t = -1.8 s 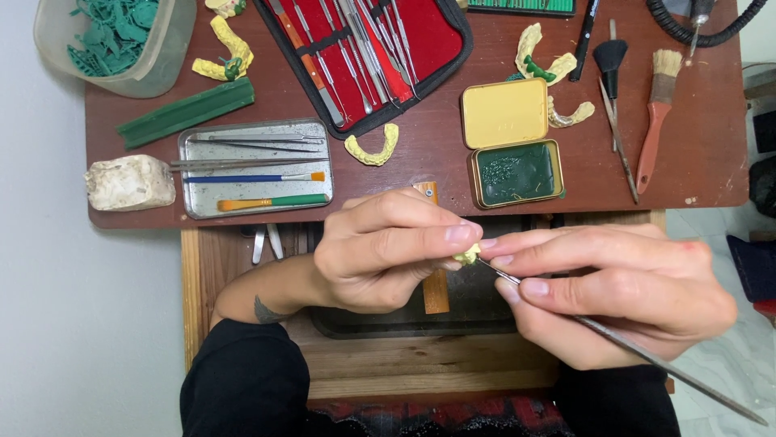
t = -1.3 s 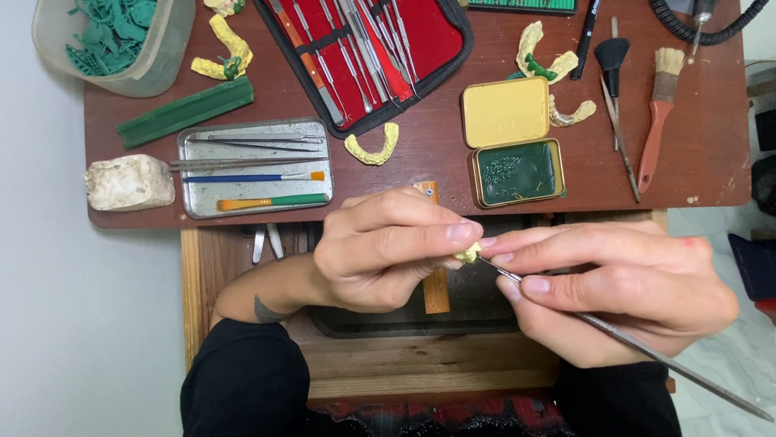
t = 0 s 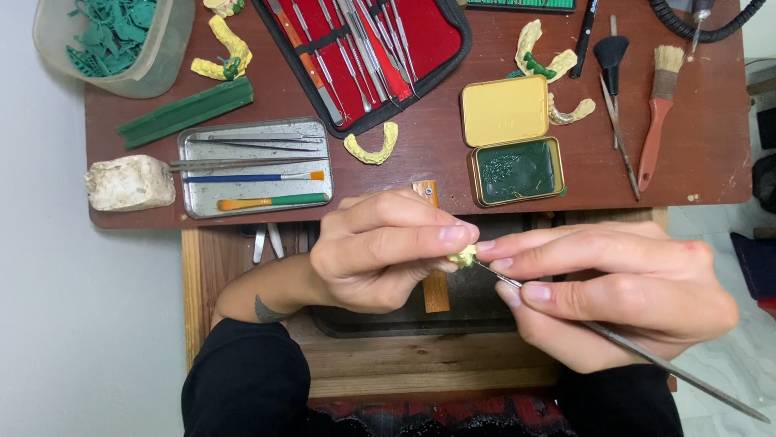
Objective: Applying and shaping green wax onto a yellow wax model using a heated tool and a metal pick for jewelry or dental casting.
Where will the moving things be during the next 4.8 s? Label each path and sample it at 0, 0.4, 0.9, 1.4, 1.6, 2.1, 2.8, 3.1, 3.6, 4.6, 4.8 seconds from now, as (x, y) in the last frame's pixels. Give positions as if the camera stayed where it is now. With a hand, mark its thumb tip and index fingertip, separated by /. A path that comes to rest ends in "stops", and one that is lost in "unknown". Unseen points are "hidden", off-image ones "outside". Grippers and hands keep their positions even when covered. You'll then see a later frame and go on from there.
yellow dental model with green wax: (463, 256) (462, 255) (459, 255) (468, 253) (464, 250) (450, 246) (448, 245) (445, 241) (445, 242) (464, 259) (464, 261)
metal wax carver with knurled grip: (618, 342) (615, 343) (612, 347) (619, 347) (624, 335) (622, 308) (621, 300) (620, 296) (619, 298) (624, 312) (623, 317)
left hand: (457, 255)/(457, 233) (455, 254)/(454, 232) (454, 252)/(452, 229) (462, 252)/(462, 229) (458, 250)/(460, 221) (459, 245)/(467, 210) (460, 241)/(467, 206) (460, 235)/(468, 201) (460, 234)/(467, 199) (457, 258)/(460, 235) (458, 259)/(459, 236)
right hand: (486, 291)/(529, 299) (485, 294)/(527, 301) (487, 291)/(525, 304) (486, 291)/(527, 301) (490, 290)/(530, 296) (491, 282)/(530, 284) (490, 282)/(529, 284) (488, 282)/(527, 282) (487, 276)/(522, 279) (496, 290)/(531, 290) (494, 298)/(528, 294)

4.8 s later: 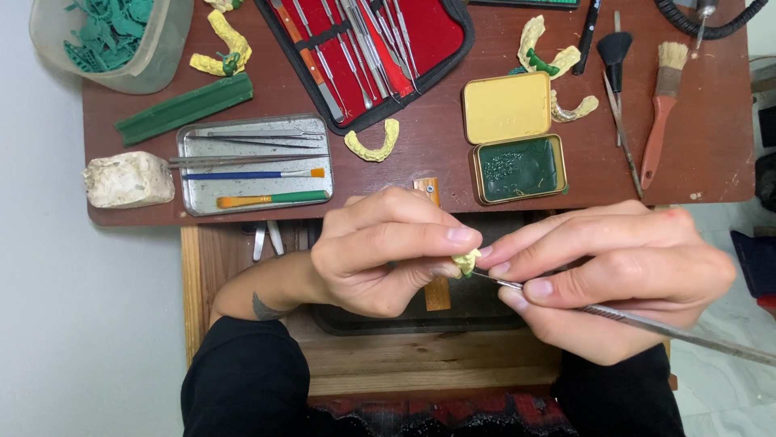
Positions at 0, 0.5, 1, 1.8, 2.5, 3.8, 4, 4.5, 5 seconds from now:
yellow dental model with green wax: (466, 261) (463, 267) (463, 266) (458, 254) (410, 147) (356, 101) (356, 100) (338, 86) (228, 38)
metal wax carver with knurled grip: (627, 318) (625, 317) (627, 326) (657, 307) (556, 114) hidden hidden hidden hidden
left hand: (460, 259)/(461, 236) (460, 267)/(458, 245) (460, 264)/(459, 249) (442, 259)/(428, 254) (392, 137)/(382, 129) (388, 172)/(354, 30) (389, 164)/(357, 32) (382, 153)/(338, 15) (229, 85)/outside
right hand: (496, 298)/(530, 294) (495, 295)/(533, 295) (496, 298)/(532, 295) (531, 270)/(580, 268) (523, 64)/(529, 60) (404, 86)/(413, 44) (404, 78)/(409, 65) (393, 62)/(392, 56) (380, 69)/(372, 56)

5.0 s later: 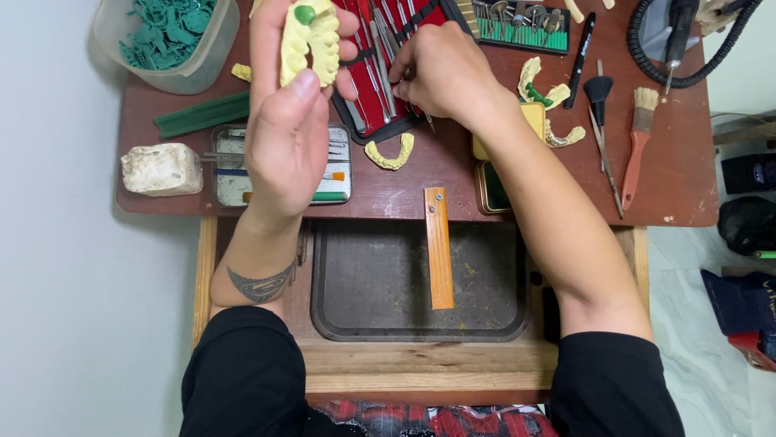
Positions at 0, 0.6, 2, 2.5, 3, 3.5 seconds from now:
yellow dental model with green wax: (309, 42) (317, 49) (404, 134) (366, 108) (372, 110) (400, 139)
left hand: (306, 79)/outside (315, 87)/(323, 8) (399, 162)/(440, 94) (367, 143)/(394, 66) (372, 150)/(404, 67) (405, 174)/(437, 105)
right hand: (401, 89)/(394, 78) (419, 74)/(397, 73) (428, 49)/(423, 59) (416, 48)/(417, 52) (413, 34)/(407, 41) (573, 113)/(531, 90)

